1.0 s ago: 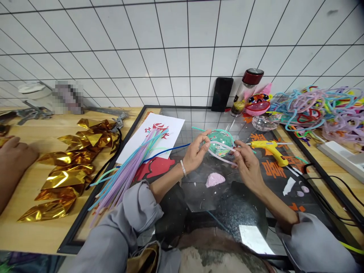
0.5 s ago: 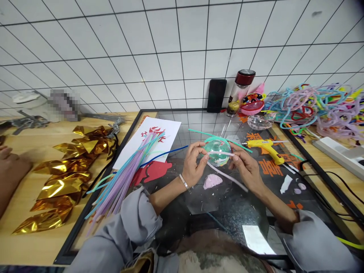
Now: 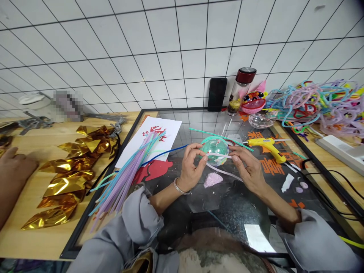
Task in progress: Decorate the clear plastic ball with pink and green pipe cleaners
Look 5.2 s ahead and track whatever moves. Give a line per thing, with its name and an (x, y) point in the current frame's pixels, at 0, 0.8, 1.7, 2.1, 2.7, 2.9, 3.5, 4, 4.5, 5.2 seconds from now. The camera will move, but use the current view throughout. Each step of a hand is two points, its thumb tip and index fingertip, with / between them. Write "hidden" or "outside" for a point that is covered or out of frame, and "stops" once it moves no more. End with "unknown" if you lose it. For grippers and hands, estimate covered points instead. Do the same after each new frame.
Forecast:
pale pink pipe cleaner: (215, 161) (215, 159) (217, 163) (216, 161) (215, 163) (216, 163) (225, 171) (226, 170) (226, 165) (225, 169)
left hand: (205, 157)/(205, 157) (203, 155)/(203, 156) (202, 158)/(202, 160) (204, 159)/(203, 161) (205, 157)/(202, 158) (204, 158)/(203, 158) (225, 174)/(224, 171) (224, 175)/(222, 177) (221, 170)/(219, 175) (220, 171)/(218, 178)
right hand: (235, 158)/(228, 157) (230, 170)/(229, 172) (236, 160)/(230, 168) (233, 166)/(228, 171) (229, 173)/(229, 182) (228, 172)/(231, 183) (227, 171)/(224, 177) (227, 169)/(225, 173) (232, 168)/(227, 170) (232, 170)/(224, 170)

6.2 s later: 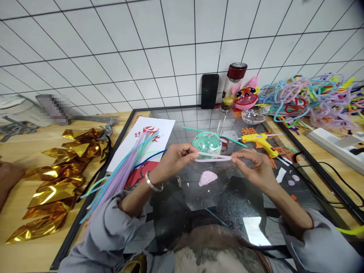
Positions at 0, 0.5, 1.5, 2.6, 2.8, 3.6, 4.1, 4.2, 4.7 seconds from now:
clear plastic ball with green pipe cleaner trim: (206, 146) (206, 146) (208, 147) (210, 148) (209, 146) (212, 150) stops
left hand: (200, 155)/(198, 159) (196, 157)/(194, 158) (199, 152)/(196, 154) (201, 150)/(195, 152) (199, 152)/(195, 154) (199, 159)/(198, 159) (201, 155)/(199, 155) stops
right hand: (231, 159)/(229, 163) (228, 158)/(226, 162) (225, 154)/(225, 156) (225, 154)/(226, 157) (225, 156)/(225, 159) (230, 163)/(229, 165) (228, 162)/(227, 164) (228, 162)/(228, 164) (228, 164)/(225, 165)

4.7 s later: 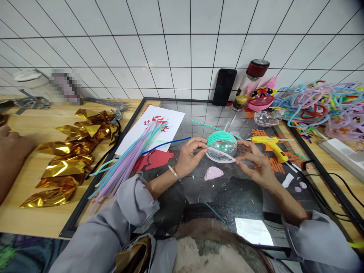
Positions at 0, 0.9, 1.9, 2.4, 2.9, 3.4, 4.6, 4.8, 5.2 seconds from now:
pale pink pipe cleaner: (220, 155) (217, 152) (219, 153) (217, 152) (218, 153) (219, 155) (218, 155) (218, 163) (218, 163)
left hand: (208, 149)/(207, 150) (205, 147)/(206, 148) (206, 148)/(203, 146) (203, 146)/(202, 147) (205, 148)/(202, 143) (206, 149)/(205, 145) (205, 150)/(204, 146) (206, 152)/(205, 141) (216, 159)/(206, 139)
right hand: (236, 162)/(233, 163) (234, 155)/(230, 156) (234, 154)/(231, 155) (233, 153)/(230, 154) (233, 154)/(231, 154) (233, 156)/(231, 155) (234, 155)/(231, 156) (234, 156)/(231, 156) (232, 161)/(227, 162)

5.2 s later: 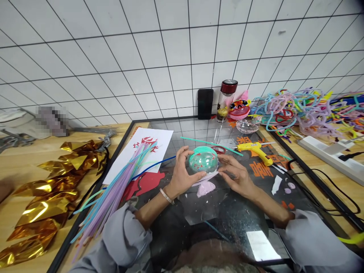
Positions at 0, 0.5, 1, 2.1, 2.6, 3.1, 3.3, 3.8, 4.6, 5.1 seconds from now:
left hand: (206, 173)/(194, 154) (206, 173)/(194, 152) (205, 172)/(198, 151) (204, 174)/(197, 152) (204, 174)/(202, 154) (204, 172)/(201, 152) (204, 173)/(204, 156) (202, 171)/(204, 156) (206, 176)/(201, 156) (210, 180)/(200, 156)
right hand: (221, 172)/(217, 173) (220, 173)/(217, 175) (225, 169)/(221, 166) (231, 117)/(242, 101) (228, 131)/(230, 115) (219, 191)/(212, 182) (215, 188)/(208, 186) (213, 191)/(209, 193) (216, 176)/(216, 158) (218, 175)/(214, 160)

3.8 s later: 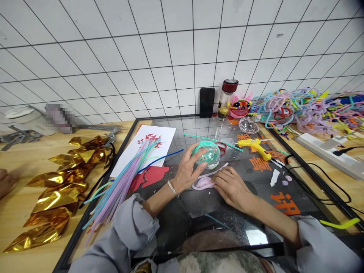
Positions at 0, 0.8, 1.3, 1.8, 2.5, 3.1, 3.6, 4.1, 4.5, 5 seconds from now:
clear plastic ball with green pipe cleaner trim: (206, 155) (208, 155) (208, 156) (207, 156) (208, 157) (207, 156) (207, 155) (204, 151) (205, 149) (202, 147)
pale pink pipe cleaner: (202, 182) (202, 182) (202, 182) (202, 182) (205, 187) (208, 182) (217, 191) stops
left hand: (205, 164)/(207, 151) (208, 168)/(204, 150) (212, 172)/(202, 150) (212, 172)/(202, 149) (212, 172)/(204, 148) (207, 166)/(203, 148) (211, 169)/(205, 146) (207, 161)/(198, 142) (207, 157)/(200, 139) (203, 150)/(195, 137)
right hand: (215, 182)/(211, 184) (218, 168)/(217, 152) (219, 168)/(216, 153) (222, 166)/(220, 152) (215, 184)/(213, 187) (220, 180)/(214, 180) (228, 159)/(222, 154) (218, 153)/(209, 149) (218, 153)/(212, 151) (216, 153)/(210, 148)

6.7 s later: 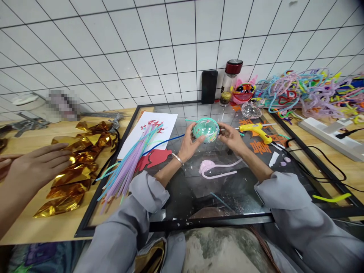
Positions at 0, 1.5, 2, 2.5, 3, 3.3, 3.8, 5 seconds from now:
left hand: (205, 137)/(197, 123) (205, 136)/(196, 121) (206, 137)/(196, 121) (206, 138)/(196, 121) (205, 137)/(195, 121) (192, 125)/(186, 115) (210, 140)/(202, 117) (207, 144)/(203, 126)
right hand: (215, 138)/(214, 125) (215, 139)/(215, 125) (215, 138)/(215, 125) (217, 138)/(218, 124) (219, 138)/(219, 124) (219, 136)/(219, 125) (218, 135)/(216, 133) (213, 163)/(207, 160)

